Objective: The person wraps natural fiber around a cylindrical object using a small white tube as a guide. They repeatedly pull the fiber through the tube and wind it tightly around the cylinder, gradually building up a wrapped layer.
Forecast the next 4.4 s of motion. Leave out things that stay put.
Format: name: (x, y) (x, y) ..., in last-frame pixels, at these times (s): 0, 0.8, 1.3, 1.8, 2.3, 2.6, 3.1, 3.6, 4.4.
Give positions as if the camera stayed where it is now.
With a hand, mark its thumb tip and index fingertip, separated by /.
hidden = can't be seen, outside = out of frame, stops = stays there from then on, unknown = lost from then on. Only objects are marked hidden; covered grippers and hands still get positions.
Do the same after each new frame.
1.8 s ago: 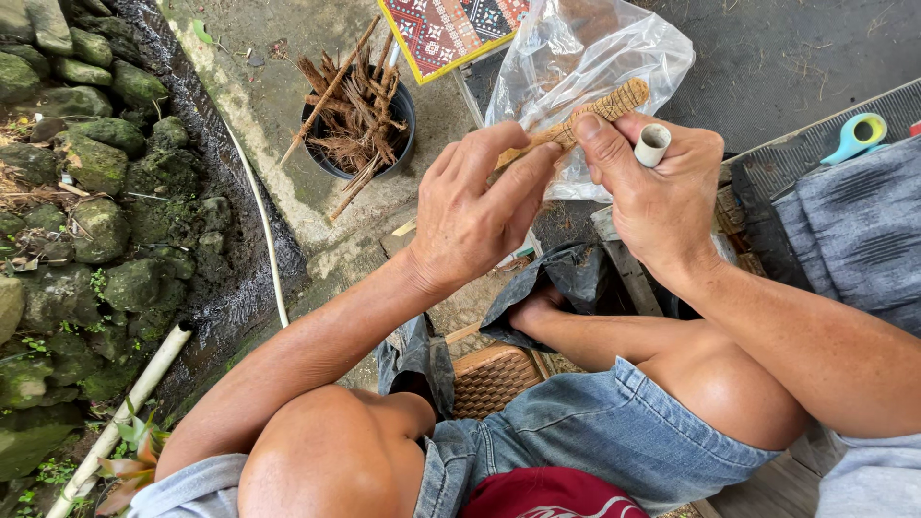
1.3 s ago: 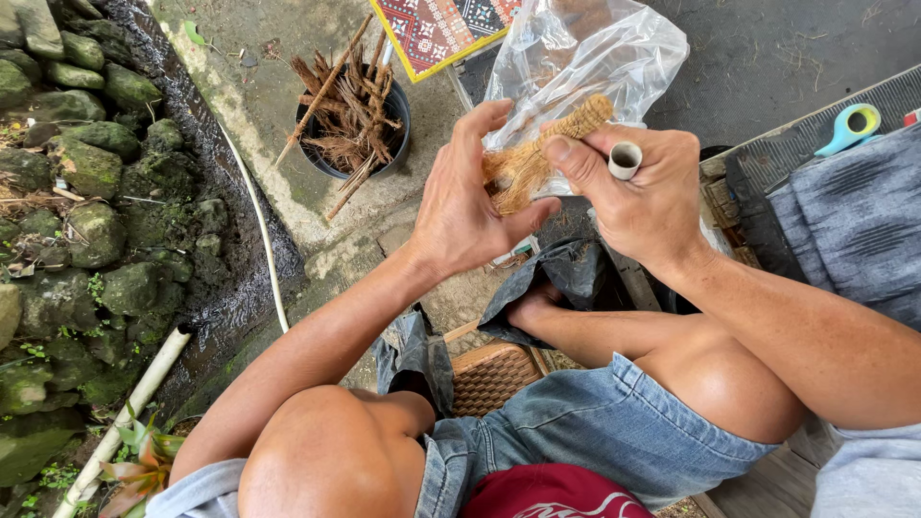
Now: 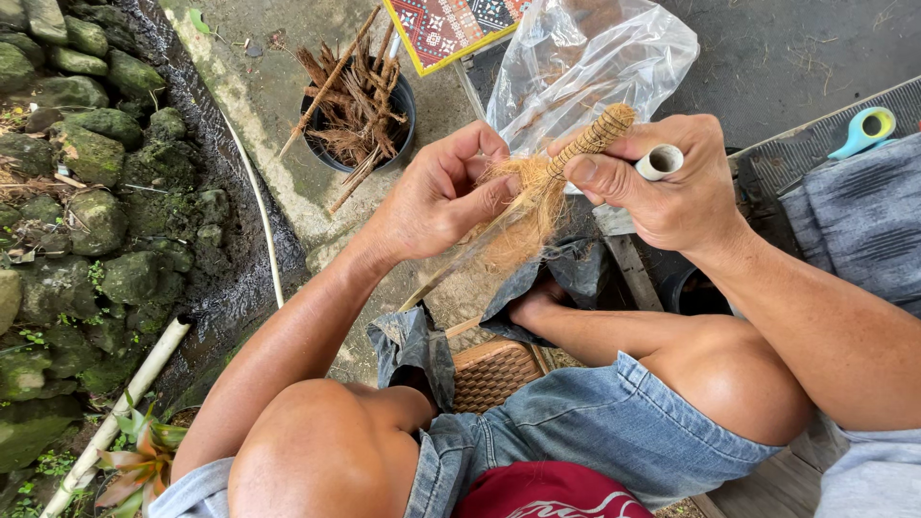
wooden stick wrapped in coconut fiber: (540, 180) (538, 179) (541, 184) (541, 181) (542, 182) (539, 198) (540, 211) (536, 216) (543, 218)
small white tube with thread: (661, 161) (650, 161) (649, 166) (651, 161) (653, 162) (646, 180) (645, 190) stops
left hand: (517, 185)/(508, 179) (513, 186)/(535, 172) (519, 181)/(533, 178) (521, 175)/(532, 182) (489, 175)/(525, 187) (507, 174)/(503, 198) (502, 182)/(524, 197) (511, 195)/(520, 203) (523, 214)/(562, 226)
right hand: (576, 168)/(588, 190) (572, 168)/(583, 188) (571, 174)/(582, 191) (574, 165)/(593, 188) (572, 165)/(591, 183) (565, 186)/(584, 197) (564, 204)/(554, 183) stops

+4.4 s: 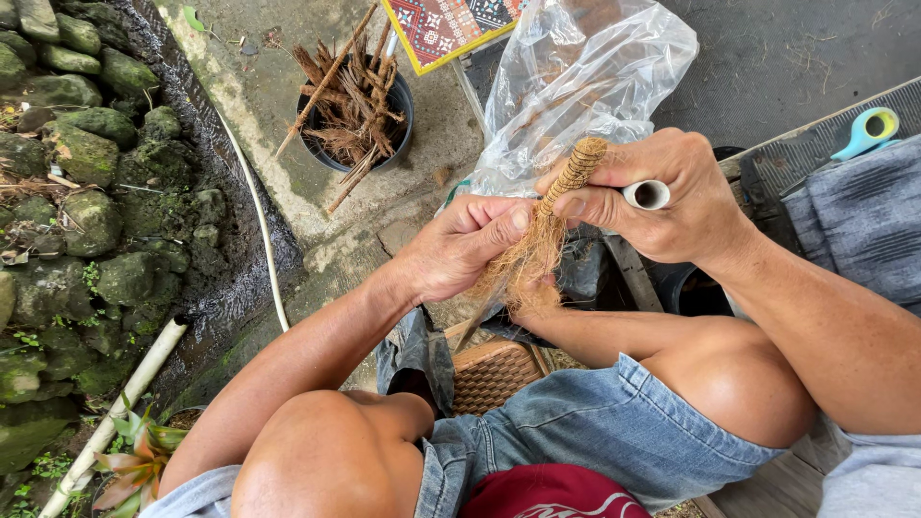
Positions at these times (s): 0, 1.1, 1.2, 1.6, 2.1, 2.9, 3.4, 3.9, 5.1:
wooden stick wrapped in coconut fiber: (544, 220) (544, 176) (545, 176) (547, 173) (524, 190) (524, 199) (530, 200) (538, 188) (519, 163)
small white tube with thread: (646, 194) (645, 175) (643, 174) (642, 169) (644, 177) (636, 172) (627, 195) (619, 197) (634, 165)
left hand: (523, 216)/(563, 228) (526, 199)/(519, 130) (529, 197)/(528, 126) (525, 187)/(542, 167) (501, 172)/(515, 161) (507, 177)/(519, 172) (514, 179)/(523, 179) (525, 206)/(515, 197) (500, 166)/(506, 157)
right hand: (564, 207)/(555, 183) (567, 171)/(556, 155) (566, 169)/(553, 151) (564, 163)/(554, 147) (563, 181)/(541, 146) (559, 198)/(545, 158) (556, 205)/(539, 171) (552, 210)/(549, 187) (566, 164)/(563, 136)

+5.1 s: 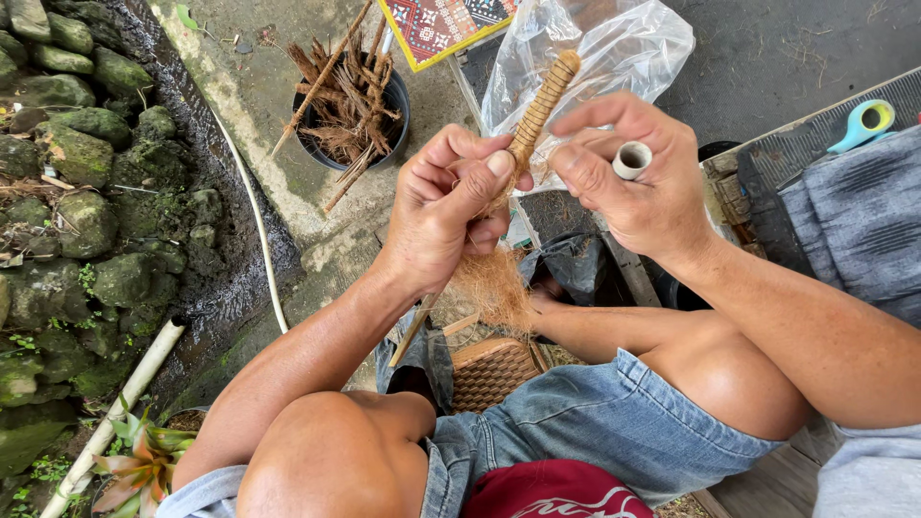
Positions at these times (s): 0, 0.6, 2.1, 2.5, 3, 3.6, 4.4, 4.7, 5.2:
wooden stick wrapped in coconut fiber: (517, 158) (534, 168) (540, 173) (527, 173) (529, 155) (520, 167) (529, 169) (534, 167) (598, 111)
small white tube with thread: (632, 160) (616, 176) (612, 181) (611, 174) (607, 157) (601, 155) (608, 157) (623, 158) (732, 127)
left hand: (498, 162)/(503, 153) (514, 184)/(518, 183) (535, 205)/(528, 188) (536, 205)/(506, 134) (691, 328)/(738, 290) (756, 368)/(780, 345) (735, 332)/(748, 318) (727, 331)/(738, 317) (658, 241)/(670, 197)
right hand: (564, 159)/(561, 131) (548, 185)/(536, 166) (560, 190)/(555, 198) (560, 173)/(548, 149) (566, 161)/(557, 147) (559, 160)/(549, 138) (567, 162)/(557, 138) (576, 159)/(568, 132) (652, 111)/(653, 119)

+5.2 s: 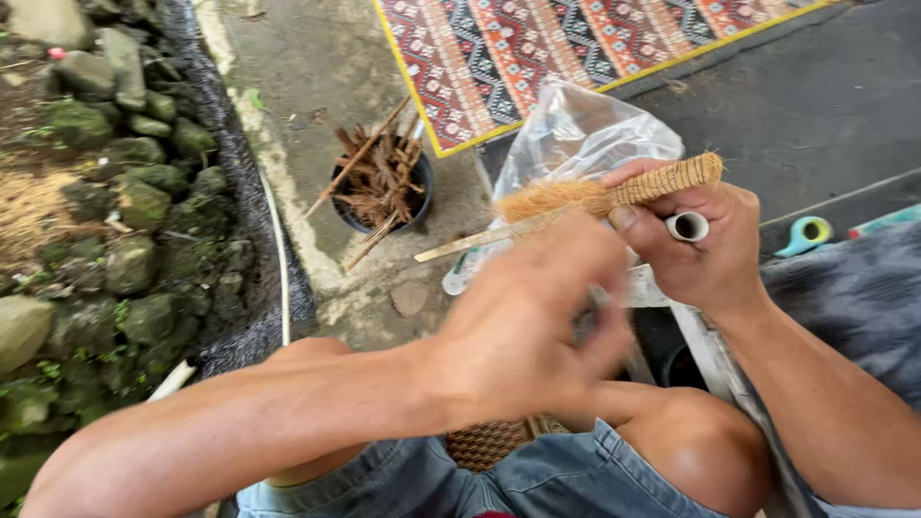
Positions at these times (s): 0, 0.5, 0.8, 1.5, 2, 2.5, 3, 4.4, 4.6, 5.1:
wooden stick wrapped in coconut fiber: (578, 206) (598, 227) (581, 235) (590, 212) (612, 199) (595, 208) (557, 197) (547, 203) (550, 210) (565, 284)
small white tube with thread: (688, 227) (672, 256) (664, 257) (692, 232) (690, 229) (681, 234) (669, 248) (560, 363) (565, 364) (682, 279)
left hand: (616, 317)/(621, 281) (601, 269)/(615, 148) (571, 257)/(603, 194) (566, 255)/(639, 206) (595, 235)/(611, 188) (579, 229)/(587, 212) (544, 204)/(548, 200) (544, 224)/(542, 208) (537, 232)/(538, 224) (559, 319)/(548, 307)
right hand: (622, 210)/(625, 215) (604, 240)/(600, 218) (599, 241)/(591, 219) (626, 227)/(621, 234) (618, 212)/(606, 187) (609, 219)/(600, 196) (609, 223)/(614, 222) (526, 346)/(563, 318) (532, 319)/(580, 320) (596, 271)/(654, 276)

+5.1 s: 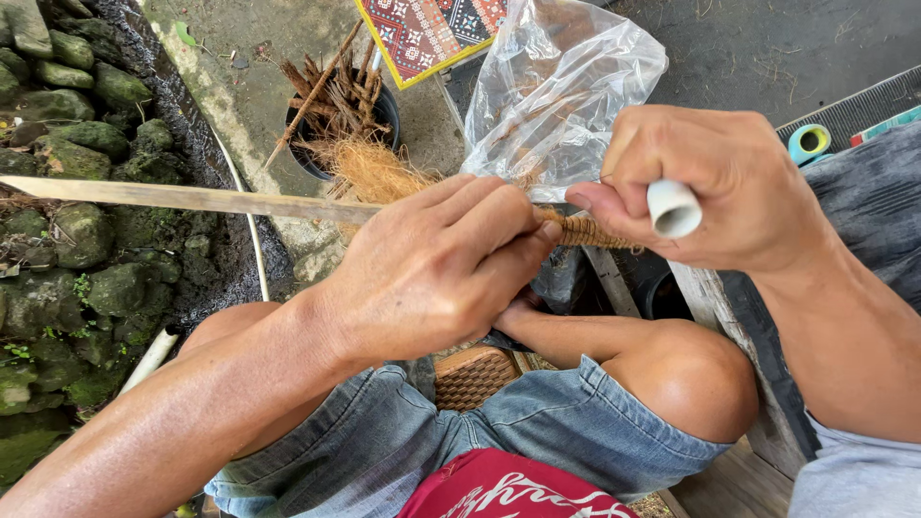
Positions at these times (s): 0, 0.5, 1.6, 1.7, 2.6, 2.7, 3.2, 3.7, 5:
wooden stick wrapped in coconut fiber: (544, 224) (544, 214) (520, 130) (537, 123) (511, 136) (520, 153) (554, 228) (526, 145) (489, 102)
small white tube with thread: (673, 209) (598, 159) (535, 260) (530, 258) (544, 317) (571, 314) (667, 143) (601, 156) (518, 326)
left hand: (539, 264)/(526, 251) (514, 241)/(553, 173) (512, 196)/(545, 125) (515, 174)/(529, 127) (492, 174)/(495, 146) (494, 201)/(508, 163) (518, 278)/(541, 236) (514, 178)/(498, 168) (489, 126)/(473, 125)
right hand: (578, 207)/(642, 208) (573, 174)/(572, 196) (529, 239)/(540, 226) (533, 246)/(545, 230) (530, 232)/(570, 266) (548, 227)/(593, 255) (574, 182)/(641, 180) (560, 166)/(571, 206) (511, 259)/(538, 276)

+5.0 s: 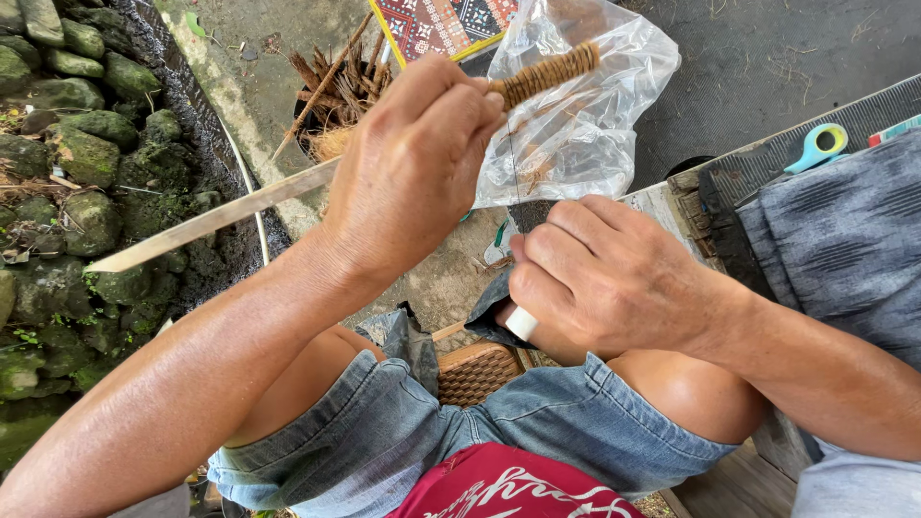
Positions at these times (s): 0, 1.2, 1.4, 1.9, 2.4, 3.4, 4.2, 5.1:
wooden stick wrapped in coconut fiber: (499, 95) (549, 162) (525, 118) (491, 86) (502, 93) (569, 214) (513, 123) (468, 76)
small white tube with thread: (524, 322) (636, 106) (622, 133) (578, 263) (533, 294) (692, 106) (590, 245) (533, 304)
left hand: (499, 120)/(483, 118) (546, 189)/(578, 122) (523, 142)/(531, 81) (508, 101)/(502, 51) (504, 117)/(486, 96) (546, 241)/(546, 229) (525, 133)/(498, 126) (481, 89)/(461, 96)
right hand: (518, 254)/(545, 272) (590, 140)/(616, 152) (569, 146)/(592, 184) (524, 226)/(560, 228) (500, 268)/(550, 259) (594, 163)/(670, 168) (529, 215)/(568, 233) (506, 257)/(563, 267)

